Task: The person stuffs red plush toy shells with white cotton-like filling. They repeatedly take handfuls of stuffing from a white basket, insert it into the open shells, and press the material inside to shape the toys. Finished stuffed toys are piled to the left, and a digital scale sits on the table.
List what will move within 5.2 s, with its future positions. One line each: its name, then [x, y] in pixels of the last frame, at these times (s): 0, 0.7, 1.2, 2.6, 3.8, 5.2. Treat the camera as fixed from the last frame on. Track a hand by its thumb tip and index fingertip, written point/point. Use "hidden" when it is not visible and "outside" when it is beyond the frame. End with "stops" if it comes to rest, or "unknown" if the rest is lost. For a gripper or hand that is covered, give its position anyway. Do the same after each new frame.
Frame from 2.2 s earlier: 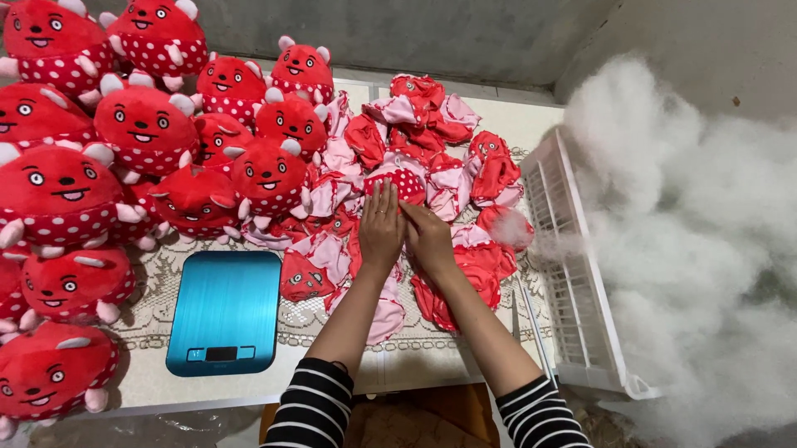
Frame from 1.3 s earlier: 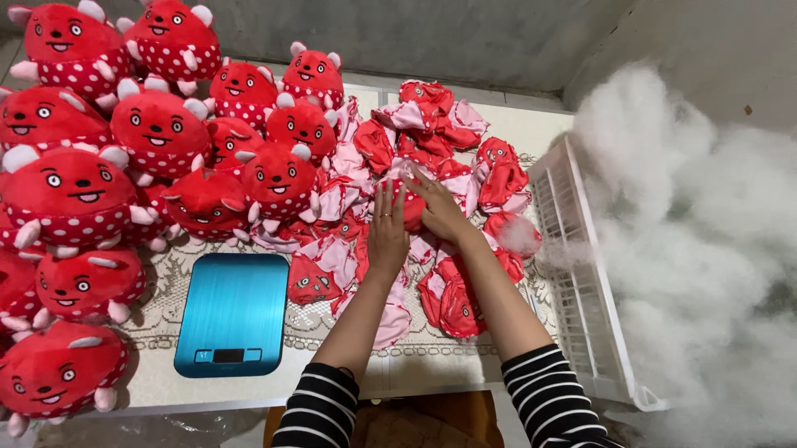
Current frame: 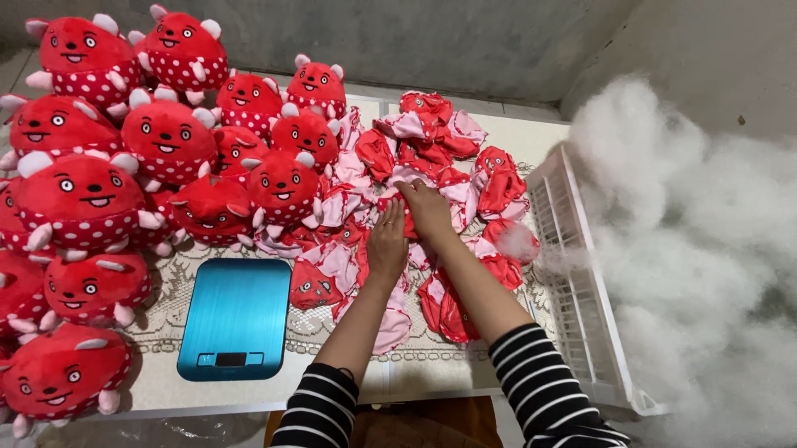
right hand: [407, 200]/[394, 183] [412, 233]/[414, 199] [419, 222]/[430, 224] [423, 222]/[418, 203] [415, 201]/[400, 186] [427, 236]/[420, 204]

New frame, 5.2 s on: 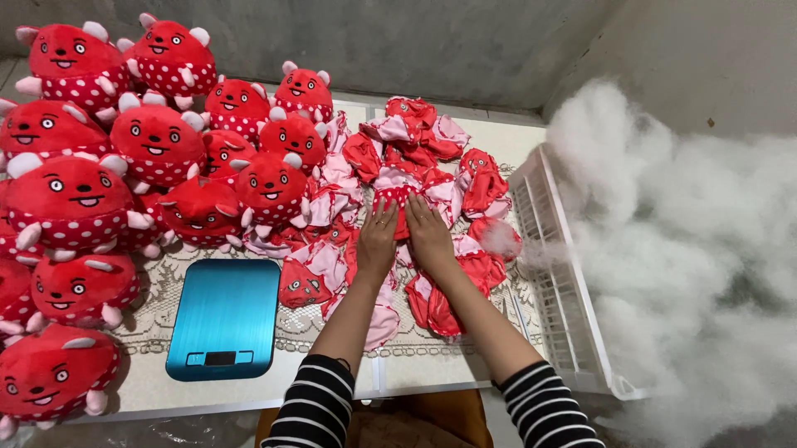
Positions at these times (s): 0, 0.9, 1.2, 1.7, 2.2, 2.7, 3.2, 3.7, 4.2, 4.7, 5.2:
right hand: [413, 233]/[405, 202] [412, 223]/[405, 205] [412, 220]/[400, 206] [409, 220]/[398, 202] [404, 226]/[396, 210] [405, 218]/[401, 198] [403, 224]/[382, 186] [404, 197]/[394, 184] [406, 222]/[398, 209] [404, 213]/[397, 204] [408, 223]/[402, 213]

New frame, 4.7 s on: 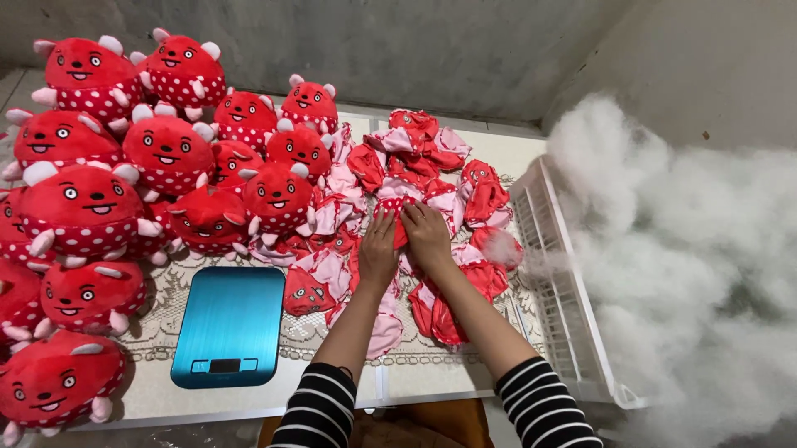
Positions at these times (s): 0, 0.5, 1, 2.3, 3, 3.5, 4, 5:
small tuft of white stuffing: [501, 248] [501, 248] [501, 248] [501, 248] [501, 248] [501, 230] [484, 236] [468, 237]
left hand: [395, 237]/[397, 220] [397, 243]/[400, 221] [393, 240]/[403, 228] [396, 238]/[406, 218] [407, 244]/[413, 216] [485, 253]/[495, 221] [471, 242]/[474, 234] [462, 232]/[462, 224]
right hand: [407, 222]/[401, 213] [410, 232]/[405, 222] [410, 237]/[402, 214] [408, 227]/[411, 229] [420, 241]/[411, 227] [498, 239]/[496, 223] [485, 249]/[488, 215] [473, 237]/[469, 216]

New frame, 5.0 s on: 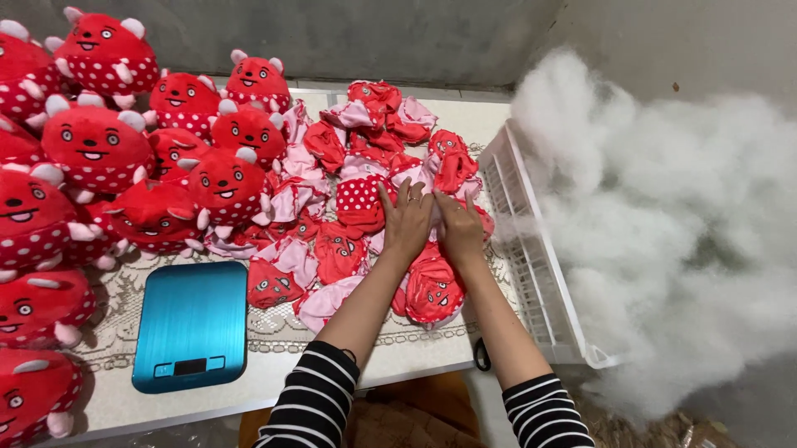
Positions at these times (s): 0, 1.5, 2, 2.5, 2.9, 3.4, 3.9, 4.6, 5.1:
small tuft of white stuffing: [435, 212] [376, 196] [374, 218] [372, 220] [371, 221] [369, 222] hidden hidden hidden
left hand: [429, 208]/[428, 199] [359, 213]/[356, 184] [357, 211]/[350, 184] [362, 213]/[359, 187] [357, 221]/[359, 182] [350, 219]/[350, 185] [354, 223]/[361, 189] [352, 222]/[351, 188] [352, 223]/[358, 190]
right hand: [441, 211]/[434, 190] [375, 195]/[374, 189] [366, 226]/[364, 222] [374, 198]/[359, 184] [374, 184]/[363, 170] [377, 229]/[361, 215] [366, 187]/[367, 174] [365, 226]/[351, 199] [364, 189]/[348, 161]

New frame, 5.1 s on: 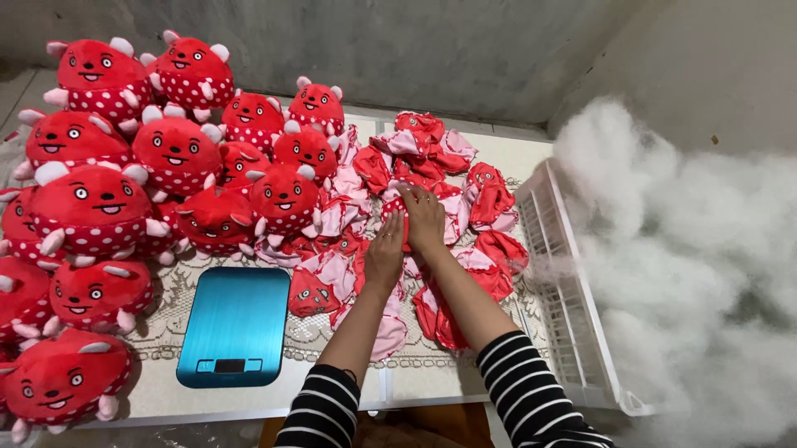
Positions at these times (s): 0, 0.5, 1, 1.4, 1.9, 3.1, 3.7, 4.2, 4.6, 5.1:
left hand: [392, 243]/[402, 212] [391, 238]/[399, 209] [393, 243]/[403, 214] [388, 244]/[395, 214] [391, 242]/[399, 214] [409, 242]/[402, 233] [403, 246]/[400, 240] [400, 248]/[404, 237] [402, 245]/[401, 230] [406, 248]/[404, 238]
right hand: [407, 212]/[396, 184] [412, 233]/[396, 202] [410, 222]/[392, 197] [408, 235]/[397, 222] [415, 232]/[402, 211] [415, 236]/[406, 216] stops

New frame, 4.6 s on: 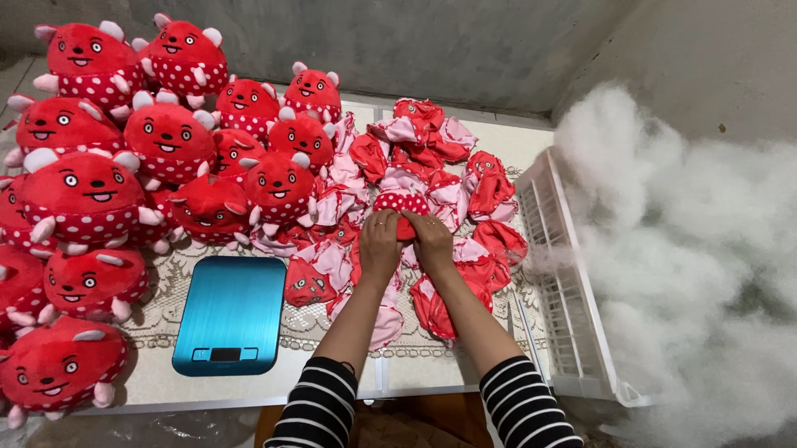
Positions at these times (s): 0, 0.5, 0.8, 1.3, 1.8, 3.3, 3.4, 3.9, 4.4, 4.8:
left hand: [400, 233]/[399, 217] [404, 235]/[402, 225] [399, 230]/[400, 218] [396, 227]/[398, 211] [391, 229]/[402, 215] [617, 291]/[653, 252] [618, 288]/[658, 246] [615, 263]/[623, 250] [608, 250]/[641, 221] [609, 248]/[629, 228]
right hand: [416, 225]/[402, 210] [415, 226]/[402, 204] [409, 218]/[407, 218] [414, 224]/[410, 219] [418, 224]/[404, 212] [636, 288]/[680, 257] [643, 288]/[671, 270] [630, 271]/[676, 234] [620, 260]/[627, 235] [614, 252]/[627, 240]

